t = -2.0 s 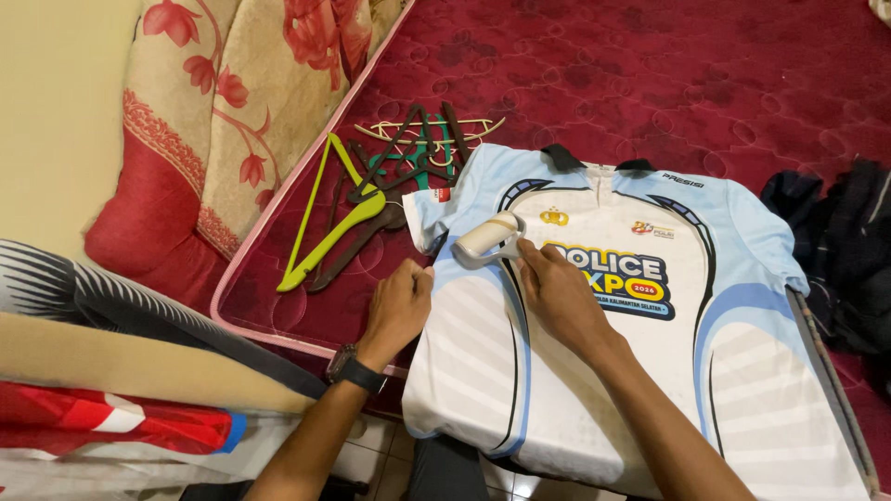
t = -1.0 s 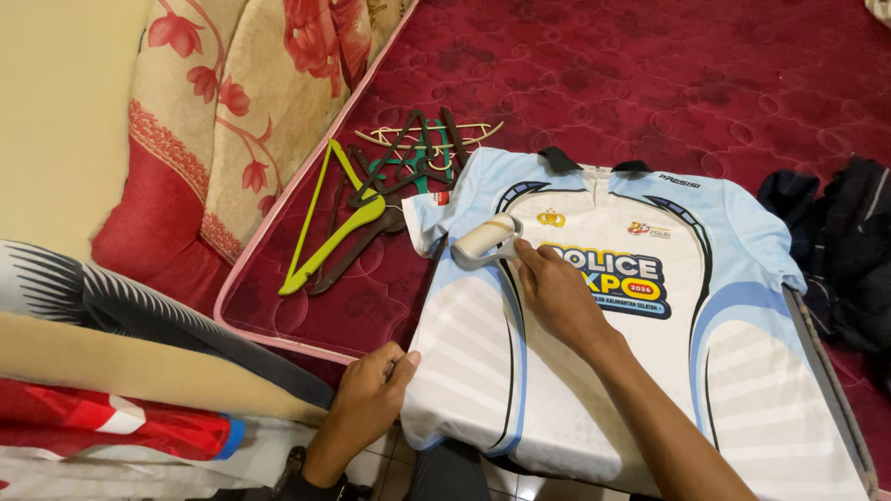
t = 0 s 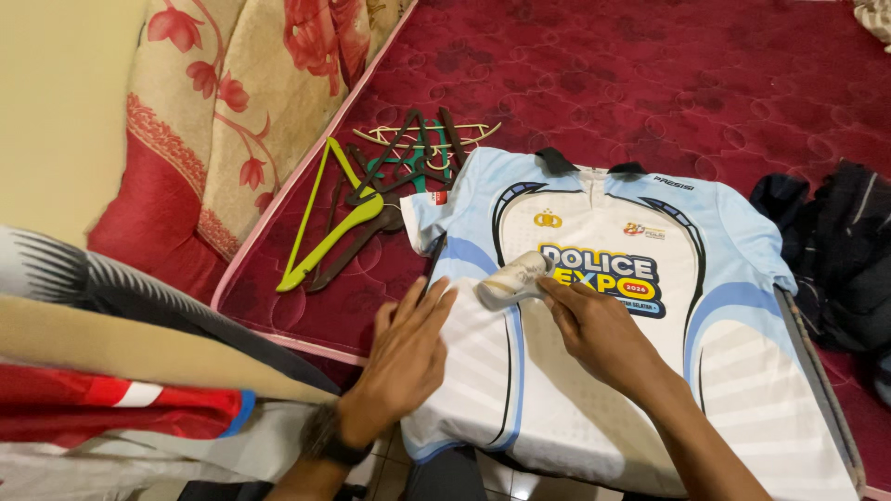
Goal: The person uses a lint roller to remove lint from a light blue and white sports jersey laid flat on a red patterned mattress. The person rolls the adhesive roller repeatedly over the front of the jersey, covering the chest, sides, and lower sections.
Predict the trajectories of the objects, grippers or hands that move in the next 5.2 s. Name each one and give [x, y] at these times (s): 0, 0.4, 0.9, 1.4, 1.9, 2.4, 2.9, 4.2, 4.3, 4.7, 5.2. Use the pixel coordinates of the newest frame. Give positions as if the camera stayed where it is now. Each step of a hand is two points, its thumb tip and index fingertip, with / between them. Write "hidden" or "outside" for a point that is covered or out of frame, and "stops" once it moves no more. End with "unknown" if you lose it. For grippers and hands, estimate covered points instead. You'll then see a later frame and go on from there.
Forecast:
white lint roller with grey handle: [514, 281] [536, 281] [494, 236] [504, 250] [535, 287] [481, 256] [498, 267] [484, 277] [498, 283] [546, 294] [501, 286]
left hand: [438, 341]/[448, 289] [473, 318]/[446, 266] [478, 323]/[442, 257] [487, 340]/[433, 252] [492, 348]/[433, 252] [492, 350]/[430, 251] [495, 348]/[432, 250] [496, 354]/[431, 250] [496, 354]/[434, 250] [497, 352]/[453, 261] [492, 362]/[437, 277]
right hand: [549, 304]/[541, 280] [574, 305]/[566, 281] [522, 255]/[516, 236] [537, 272]/[530, 251] [580, 305]/[567, 282] [519, 275]/[506, 256] [539, 284]/[527, 264] [531, 292]/[514, 273] [548, 299]/[530, 277] [596, 315]/[585, 294] [555, 301]/[534, 281]

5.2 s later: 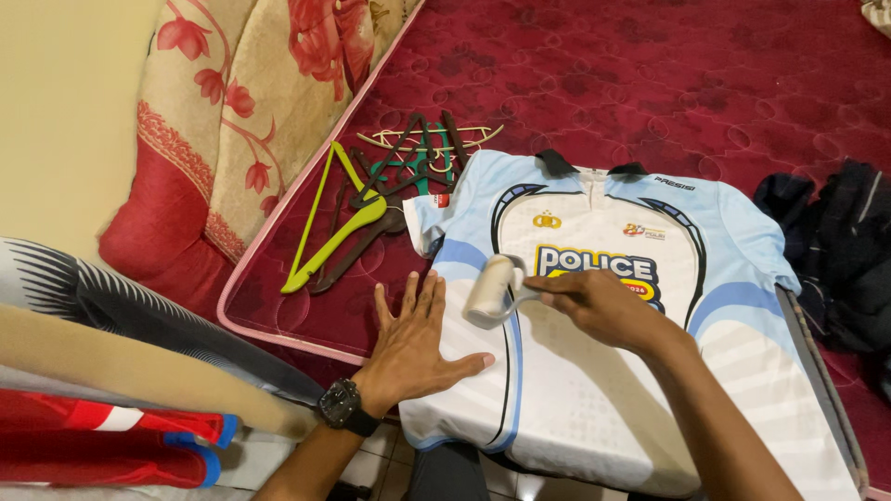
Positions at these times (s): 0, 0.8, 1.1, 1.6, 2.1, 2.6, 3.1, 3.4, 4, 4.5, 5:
white lint roller with grey handle: [496, 289] [478, 280] [520, 302] [511, 303] [468, 286] [521, 304] [517, 308] [483, 299] [453, 289] [457, 293] [473, 300]
left hand: [488, 366]/[433, 282] [492, 365]/[434, 273] [490, 371]/[435, 281] [486, 379]/[441, 290] [482, 384]/[432, 276] [480, 381]/[438, 284] [483, 382]/[431, 277] [483, 383]/[427, 273] [485, 383]/[414, 276] [482, 383]/[419, 283] [480, 381]/[417, 294]
right hand: [550, 304]/[529, 284] [531, 309]/[506, 277] [572, 322]/[555, 293] [569, 319]/[542, 290] [516, 304]/[493, 277] [579, 325]/[555, 294] [580, 326]/[549, 297] [538, 317]/[511, 289] [506, 309]/[478, 283] [504, 319]/[483, 288] [524, 328]/[503, 294]

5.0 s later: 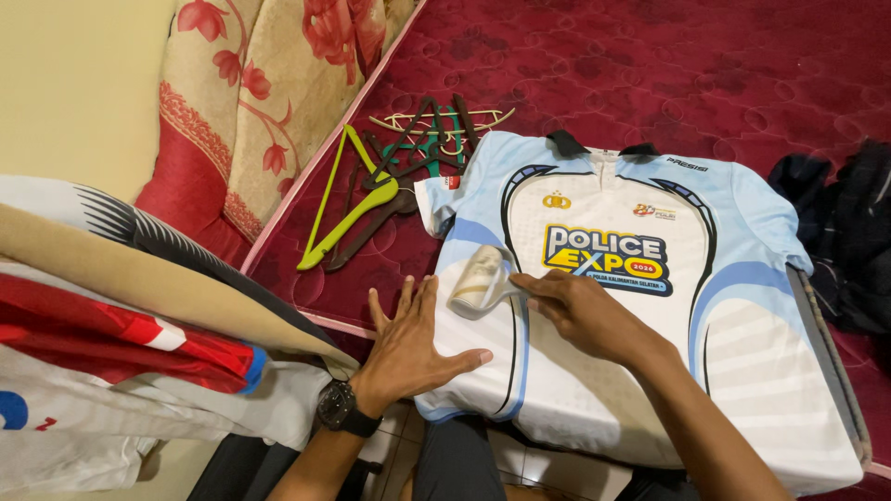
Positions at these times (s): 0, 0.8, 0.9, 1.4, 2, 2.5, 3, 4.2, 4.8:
white lint roller with grey handle: [482, 281] [534, 313] [521, 310] [475, 295] [453, 289] [468, 295] [517, 315] [538, 333] [544, 339]
left hand: [488, 360]/[427, 276] [484, 375]/[426, 277] [484, 375]/[426, 276] [473, 376]/[429, 280] [468, 382]/[433, 280] [466, 382]/[430, 278] [468, 382]/[445, 273] [481, 371]/[467, 306] [479, 376]/[468, 307]
right hand: [532, 309]/[512, 276] [588, 335]/[564, 300] [580, 331]/[550, 296] [529, 319]/[500, 288] [508, 313]/[478, 280] [520, 321]/[497, 289] [573, 346]/[546, 305] [597, 367]/[565, 325] [595, 374]/[566, 334]

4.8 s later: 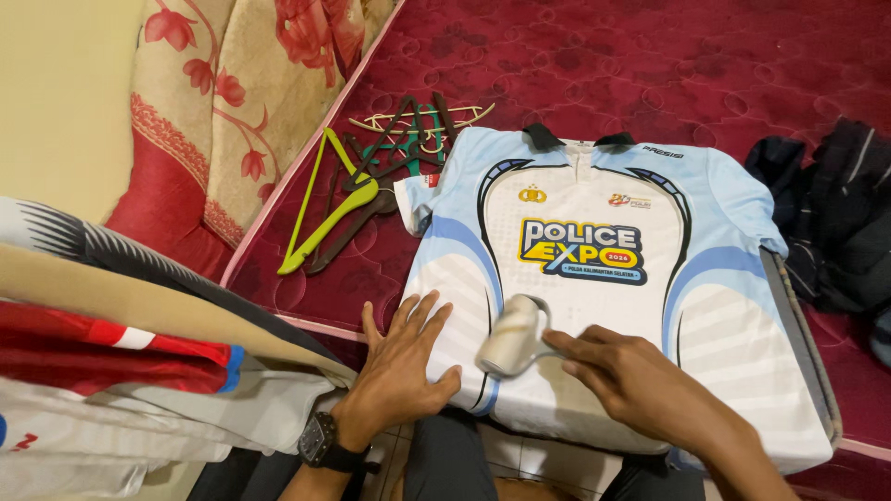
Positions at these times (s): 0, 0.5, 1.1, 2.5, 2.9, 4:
white lint roller with grey handle: [515, 335] [550, 357] [467, 319] [435, 323] [459, 340] [522, 354]
left hand: [455, 374]/[444, 306] [455, 376]/[445, 305] [457, 385]/[411, 296] [453, 390]/[421, 279] [451, 399]/[419, 298] [458, 360]/[429, 300]
right hand: [565, 367]/[537, 329] [606, 389]/[579, 359] [514, 350]/[491, 317] [482, 357]/[460, 324] [506, 366]/[487, 336] [582, 381]/[555, 353]

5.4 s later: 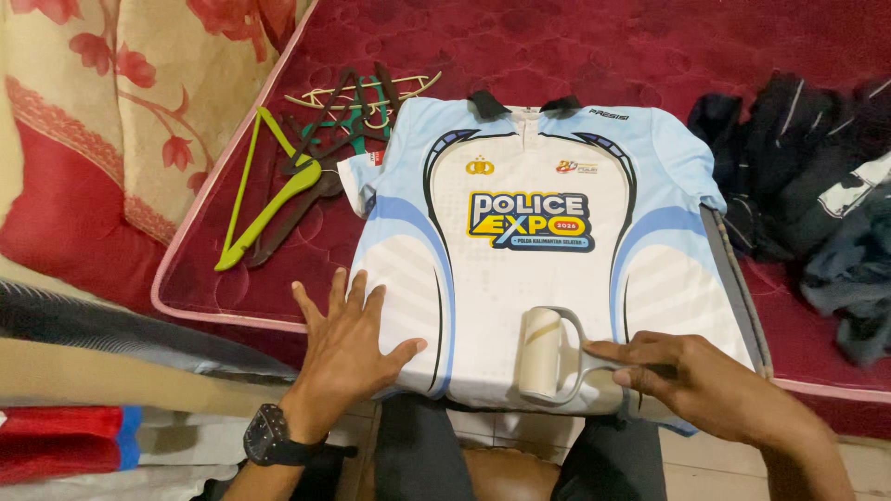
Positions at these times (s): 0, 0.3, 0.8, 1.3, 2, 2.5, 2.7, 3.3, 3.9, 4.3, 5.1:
white lint roller with grey handle: [547, 356] [555, 353] [524, 343] [571, 357] [514, 264] [531, 278] [551, 297] [571, 315] [546, 276] [592, 326] [558, 276]
left hand: [419, 345]/[375, 286] [455, 342]/[442, 277] [481, 344]/[470, 292] [492, 350]/[466, 296] [499, 358]/[464, 293] [499, 360]/[465, 293] [498, 361]/[464, 294] [521, 344]/[491, 280] [523, 343]/[485, 281] [520, 346]/[493, 283] [534, 356]/[494, 277]
right hand: [611, 379]/[585, 345] [616, 377]/[591, 343] [582, 367]/[554, 332] [643, 390]/[610, 353] [556, 295]/[544, 262] [575, 315]/[562, 277] [594, 335]/[583, 295] [611, 353]/[604, 312] [586, 315]/[575, 284] [640, 374]/[627, 326] [595, 318]/[586, 286]

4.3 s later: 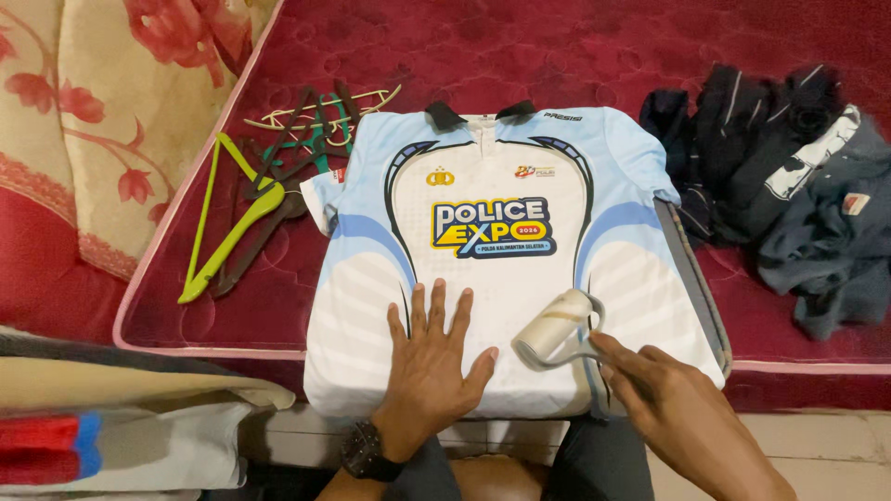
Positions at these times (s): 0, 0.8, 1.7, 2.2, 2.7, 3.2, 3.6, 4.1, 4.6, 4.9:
white lint roller with grey handle: [558, 328] [523, 282] [584, 326] [551, 244] [592, 296] [599, 303] [577, 272] [630, 340] [602, 320] [585, 309]
left hand: [491, 353]/[461, 292] [505, 362]/[462, 286] [529, 349]/[489, 286] [529, 354]/[491, 290] [531, 356]/[491, 292] [565, 362]/[517, 289] [562, 361]/[515, 289] [582, 392]/[519, 291] stops
right hand: [606, 374]/[592, 327] [561, 321]/[551, 289] [629, 370]/[620, 327] [577, 279]/[576, 250] [631, 336]/[624, 304] [635, 347]/[630, 311] [609, 315]/[604, 282] [677, 395]/[669, 345] [641, 362]/[636, 326] [624, 355]/[618, 318]

